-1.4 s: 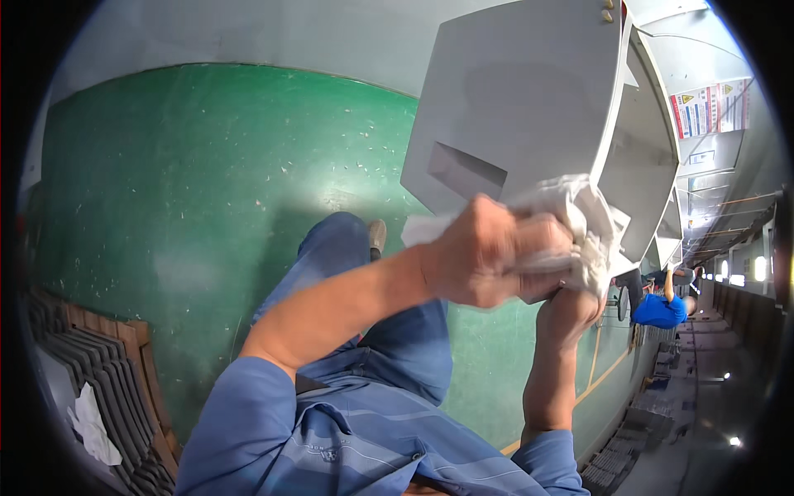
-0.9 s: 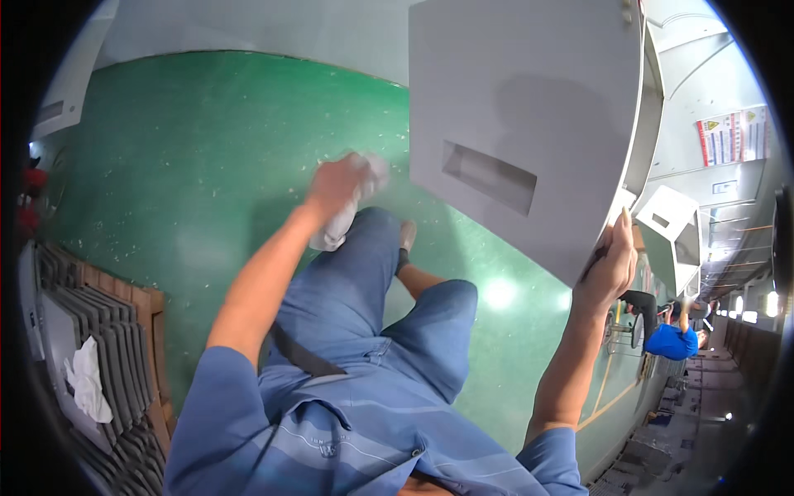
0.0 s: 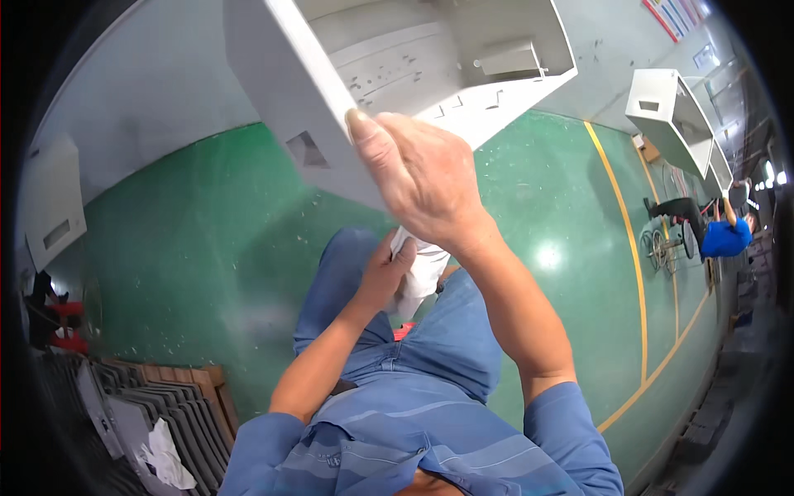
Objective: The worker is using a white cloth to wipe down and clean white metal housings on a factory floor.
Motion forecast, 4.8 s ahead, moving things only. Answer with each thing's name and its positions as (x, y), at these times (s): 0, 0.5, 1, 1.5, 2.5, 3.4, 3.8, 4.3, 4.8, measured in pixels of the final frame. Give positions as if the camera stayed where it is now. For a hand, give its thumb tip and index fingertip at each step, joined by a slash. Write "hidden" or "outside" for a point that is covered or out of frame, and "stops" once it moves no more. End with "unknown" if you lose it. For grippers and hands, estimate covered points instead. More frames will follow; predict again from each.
white wiping cloth: (421, 273) (460, 240) (445, 247) (445, 255) (439, 152) (467, 205) (434, 15) (399, 106) (417, 170)
white metal housing with recessed handle: (385, 81) (509, 46) (509, 46) (509, 46) (510, 79) (521, 99) (472, 78) (397, 68) (392, 75)
left hand: (411, 240)/(416, 232) (441, 217)/(444, 201) (457, 175)/(447, 155) (540, 78)/(519, 58) (468, 67)/(462, 78) (431, 124)/(436, 135) (357, 120)/(377, 125) (321, 114)/(344, 116) (311, 100)/(335, 114)
right hand: (373, 123)/(389, 145) (501, 241)/(455, 231) (441, 263)/(434, 256) (456, 253)/(440, 256) (434, 170)/(429, 170) (478, 176)/(467, 175) (433, 95)/(455, 63) (414, 135)/(417, 115) (422, 172)/(413, 170)

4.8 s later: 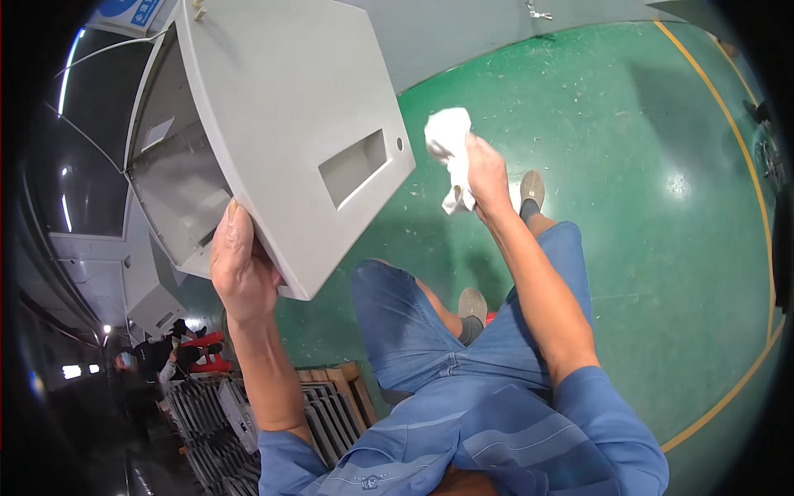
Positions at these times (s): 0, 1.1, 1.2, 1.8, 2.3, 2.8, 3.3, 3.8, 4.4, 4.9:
white wiping cloth: (452, 151) (460, 196) (474, 217) (390, 205) (396, 214) (318, 121) (337, 73) (373, 210) (506, 187) (493, 232)
white metal housing with recessed handle: (267, 143) (232, 177) (224, 194) (215, 206) (198, 201) (193, 174) (208, 148) (202, 163) (196, 188) (196, 188)
left hand: (228, 204)/(272, 185) (221, 214)/(254, 204) (228, 212)/(261, 209) (214, 231)/(244, 219) (181, 248)/(235, 219) (180, 243)/(235, 207) (185, 239)/(224, 211) (191, 200)/(207, 184) (346, 209)/(340, 203) (457, 239)/(490, 226)
right hand: (457, 153)/(450, 151) (472, 194)/(455, 196) (484, 196)/(471, 192) (401, 181)/(390, 184) (392, 187)/(390, 193) (318, 132)/(314, 129) (317, 102)/(319, 105) (387, 176)/(380, 194) (529, 193)/(502, 184) (510, 216)/(479, 223)

